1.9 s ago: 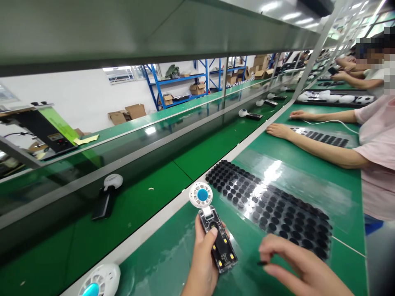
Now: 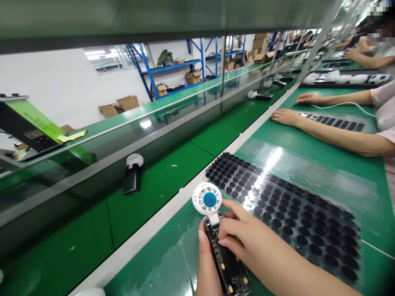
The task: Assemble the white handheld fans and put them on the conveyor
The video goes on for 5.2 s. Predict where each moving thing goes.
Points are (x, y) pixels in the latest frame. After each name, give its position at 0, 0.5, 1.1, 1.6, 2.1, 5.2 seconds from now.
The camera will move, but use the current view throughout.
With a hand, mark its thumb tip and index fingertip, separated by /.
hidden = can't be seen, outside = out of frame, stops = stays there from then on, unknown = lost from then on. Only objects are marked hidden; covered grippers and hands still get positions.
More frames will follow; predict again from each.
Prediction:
white handheld fan: (215, 226) (214, 227) (152, 211) (196, 139) stops
white handheld fan: (132, 173) (132, 173) (132, 173) (156, 152) (178, 173) hidden
left hand: (200, 227)/(210, 214) (215, 229)/(206, 215) (160, 205)/(161, 205) (154, 157)/(150, 155) (175, 174)/(185, 175) unknown
right hand: (227, 235)/(225, 249) (223, 218)/(220, 209) (208, 223)/(204, 215) unknown

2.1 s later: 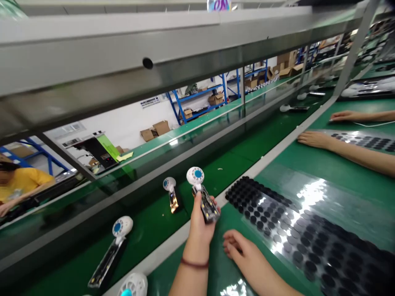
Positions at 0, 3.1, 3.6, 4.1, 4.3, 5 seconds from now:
white handheld fan: (114, 247) (114, 247) (179, 200) (230, 240) stops
left hand: (200, 193)/(208, 195) outside (185, 198)/(184, 198) (219, 238)/(231, 239) (220, 240)/(222, 233) (223, 244)/(225, 234)

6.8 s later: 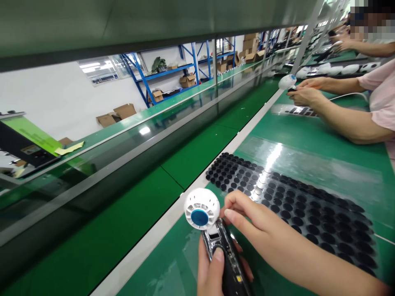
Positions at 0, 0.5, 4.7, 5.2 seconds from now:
white handheld fan: (213, 237) (221, 238) (192, 143) (192, 143)
left hand: (220, 244)/(209, 221) (231, 247)/(222, 232) unknown
right hand: (225, 210)/(228, 222) (215, 197)/(216, 200) (241, 193)/(234, 187) unknown

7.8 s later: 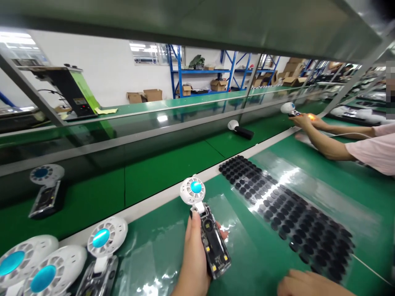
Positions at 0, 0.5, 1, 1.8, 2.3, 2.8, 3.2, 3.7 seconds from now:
white handheld fan: (202, 220) (205, 219) (202, 216) (200, 216) (200, 216) (201, 217) (196, 214) (180, 156)
left hand: (196, 210)/(210, 219) (195, 209)/(208, 210) (192, 209)/(218, 216) (195, 214)/(207, 208) (195, 212)/(204, 206) unknown

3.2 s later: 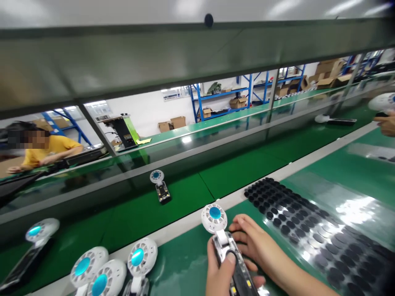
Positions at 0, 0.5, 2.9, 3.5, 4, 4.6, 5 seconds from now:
white handheld fan: (224, 245) (374, 118) stops
white handheld fan: (160, 186) (160, 186) (251, 246) (249, 239) (251, 240) (255, 246) (261, 249)
left hand: (232, 248)/(220, 237) (192, 175)/(190, 174) (239, 241)/(245, 240) (246, 247)/(247, 240) (247, 247)/(244, 243) (247, 249)/(254, 246) (264, 260)/(254, 242)

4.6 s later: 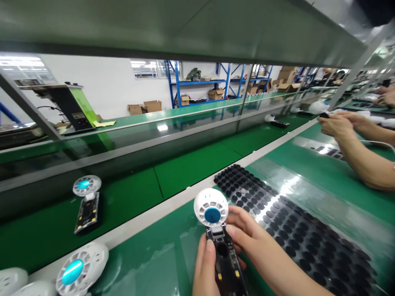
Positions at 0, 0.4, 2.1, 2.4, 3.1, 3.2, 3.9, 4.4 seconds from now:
white handheld fan: (218, 236) (223, 238) (179, 153) stops
white handheld fan: (88, 201) (88, 201) (205, 245) (206, 244) (208, 234) (209, 233) (205, 230) (206, 226)
left hand: (211, 235)/(218, 229) (225, 245)/(218, 226) (202, 218)/(206, 223) (201, 218)/(205, 222) (200, 226)/(207, 219) (201, 226)/(206, 218) (203, 225)/(209, 217) (204, 225)/(208, 219)
right hand: (227, 222)/(225, 211) (229, 214)/(224, 209) unknown

